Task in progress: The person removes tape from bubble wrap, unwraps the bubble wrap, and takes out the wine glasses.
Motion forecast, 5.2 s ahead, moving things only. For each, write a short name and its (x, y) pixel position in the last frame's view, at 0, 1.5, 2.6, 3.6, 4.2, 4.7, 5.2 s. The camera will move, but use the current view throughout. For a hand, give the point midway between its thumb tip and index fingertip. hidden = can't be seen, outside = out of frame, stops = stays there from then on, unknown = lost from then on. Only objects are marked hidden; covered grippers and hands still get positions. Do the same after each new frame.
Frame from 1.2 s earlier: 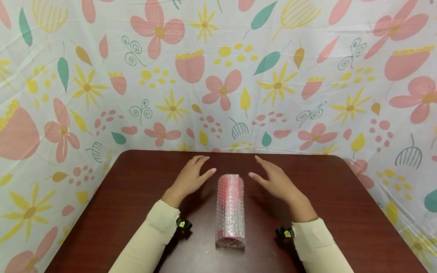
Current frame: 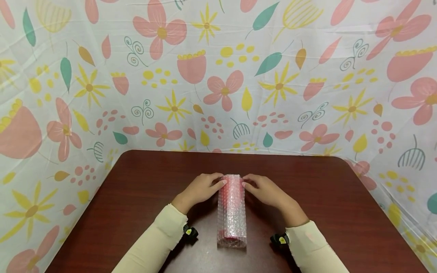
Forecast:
red wine glass in bubble wrap: (231, 210) (230, 193) stops
left hand: (232, 178) (230, 163) (232, 164) stops
right hand: (248, 183) (249, 169) (253, 166) stops

